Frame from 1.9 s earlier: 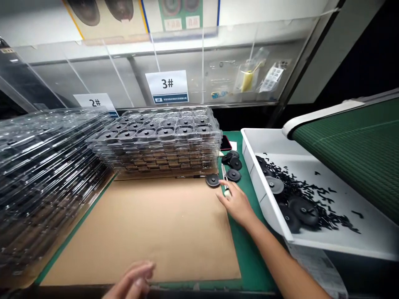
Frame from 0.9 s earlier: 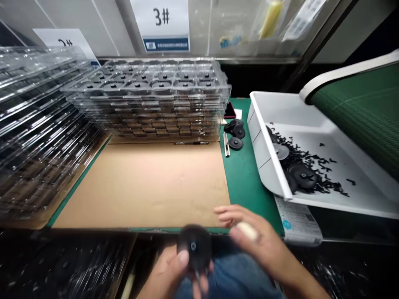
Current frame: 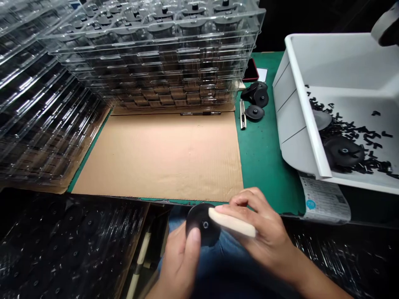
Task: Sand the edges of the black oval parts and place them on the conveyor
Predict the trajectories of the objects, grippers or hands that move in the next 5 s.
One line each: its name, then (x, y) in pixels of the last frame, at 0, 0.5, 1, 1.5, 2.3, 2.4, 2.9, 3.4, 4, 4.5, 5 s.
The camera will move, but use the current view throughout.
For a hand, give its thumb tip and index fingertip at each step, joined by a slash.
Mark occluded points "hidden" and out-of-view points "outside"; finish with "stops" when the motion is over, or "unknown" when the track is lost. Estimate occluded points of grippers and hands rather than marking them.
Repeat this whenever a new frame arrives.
black oval plastic part: (203, 225) (213, 227) (204, 212) (208, 235) (203, 211) (200, 211) (200, 221) (203, 230) (210, 232) (213, 210) (208, 210)
cream sanding pad: (233, 223) (232, 220) (231, 243) (230, 224) (227, 221) (232, 219) (227, 227) (230, 227) (217, 223) (228, 229) (219, 235)
left hand: (201, 228)/(218, 230) (206, 228)/(223, 228) (191, 214)/(209, 224) (199, 210)/(200, 255) (193, 212)/(212, 200) (190, 210)/(210, 205) (193, 210)/(210, 227) (192, 210)/(213, 250) (198, 212)/(214, 239) (204, 220)/(210, 191) (196, 210)/(207, 193)
right hand: (225, 222)/(214, 208) (223, 221)/(214, 205) (223, 243)/(218, 222) (224, 225)/(215, 212) (222, 224)/(214, 214) (224, 222)/(218, 213) (221, 228)/(214, 214) (223, 225)/(217, 208) (219, 220)/(207, 207) (217, 229)/(213, 216) (212, 235)/(204, 220)

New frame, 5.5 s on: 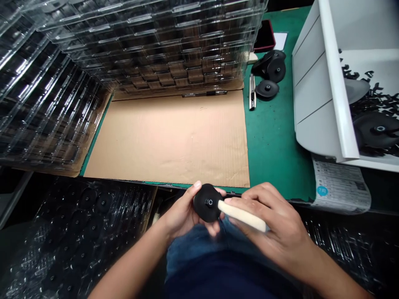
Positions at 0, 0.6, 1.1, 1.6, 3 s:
black oval plastic part: (208, 203) (209, 212) (204, 214) (214, 212) (215, 229)
cream sanding pad: (243, 216) (228, 235) (251, 223) (255, 223) (255, 211)
left hand: (200, 180)/(224, 198) (207, 186)/(223, 211) (202, 186)/(220, 220) (207, 228)/(211, 188) (195, 215)/(220, 201)
right hand: (235, 215)/(226, 201) (222, 237)/(209, 228) (244, 222)/(230, 205) (234, 221)/(224, 193) (232, 203)/(237, 215)

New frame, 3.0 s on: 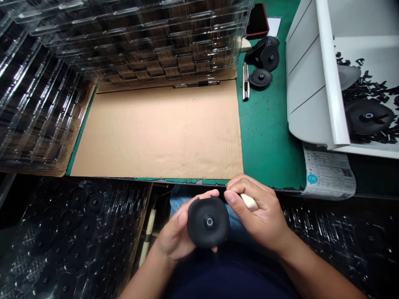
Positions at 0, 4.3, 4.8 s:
cream sanding pad: (248, 202) hidden (356, 249)

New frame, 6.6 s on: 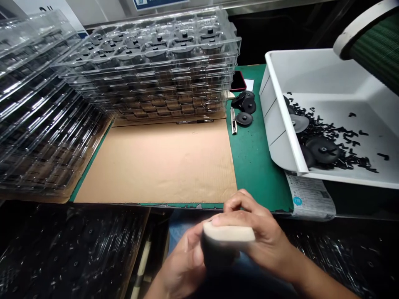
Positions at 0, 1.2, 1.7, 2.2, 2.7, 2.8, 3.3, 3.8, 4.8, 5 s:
black oval plastic part: (217, 249) (202, 221) (205, 221) (203, 225) (206, 248) (209, 237) (208, 236) (203, 223) (209, 236) (211, 237)
cream sanding pad: (229, 233) (224, 250) (217, 250) (230, 258) (230, 249) (233, 234) (236, 221) (228, 252) (224, 231) (226, 231)
left hand: (200, 251)/(218, 222) (198, 239)/(198, 201) (204, 238)/(201, 204) (190, 237)/(200, 204) (197, 213)/(221, 256) (187, 211)/(217, 240) (195, 263)/(201, 208) (199, 248)/(195, 200) (198, 242)/(213, 208) (201, 243)/(214, 208)
right hand: (223, 234)/(212, 224) (213, 248)/(205, 231) (209, 253)/(200, 234) (226, 258)/(212, 239) (224, 258)/(215, 259) (225, 244)/(215, 239) (232, 227)/(221, 217) (212, 251)/(206, 237) (222, 231)/(209, 221) (222, 230)/(210, 218)

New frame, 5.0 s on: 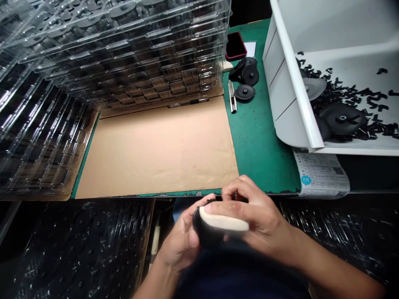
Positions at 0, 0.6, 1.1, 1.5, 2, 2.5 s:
black oval plastic part: (208, 228) (205, 214) (200, 213) (198, 231) (203, 233) (207, 240)
cream sanding pad: (224, 220) (262, 205) (222, 261) (248, 221) (245, 220) (255, 229)
left hand: (197, 236)/(212, 196) (196, 231)/(201, 190) (191, 231)/(194, 190) (174, 228)/(207, 202) (181, 232)/(208, 204) (183, 228)/(202, 200)
right hand: (221, 219)/(206, 208) (244, 203)/(234, 199) (212, 261)/(188, 220) (241, 227)/(214, 224) (221, 218)/(224, 226) (231, 224)/(223, 230)

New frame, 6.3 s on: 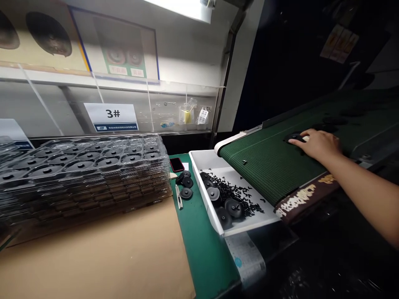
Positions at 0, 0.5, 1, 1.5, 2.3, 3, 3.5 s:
black oval plastic part: (297, 140) (287, 135) outside outside outside outside outside
cream sanding pad: (306, 139) (298, 135) outside outside outside outside outside
right hand: (301, 131)/(304, 137) (277, 137)/(293, 127) outside outside outside outside outside

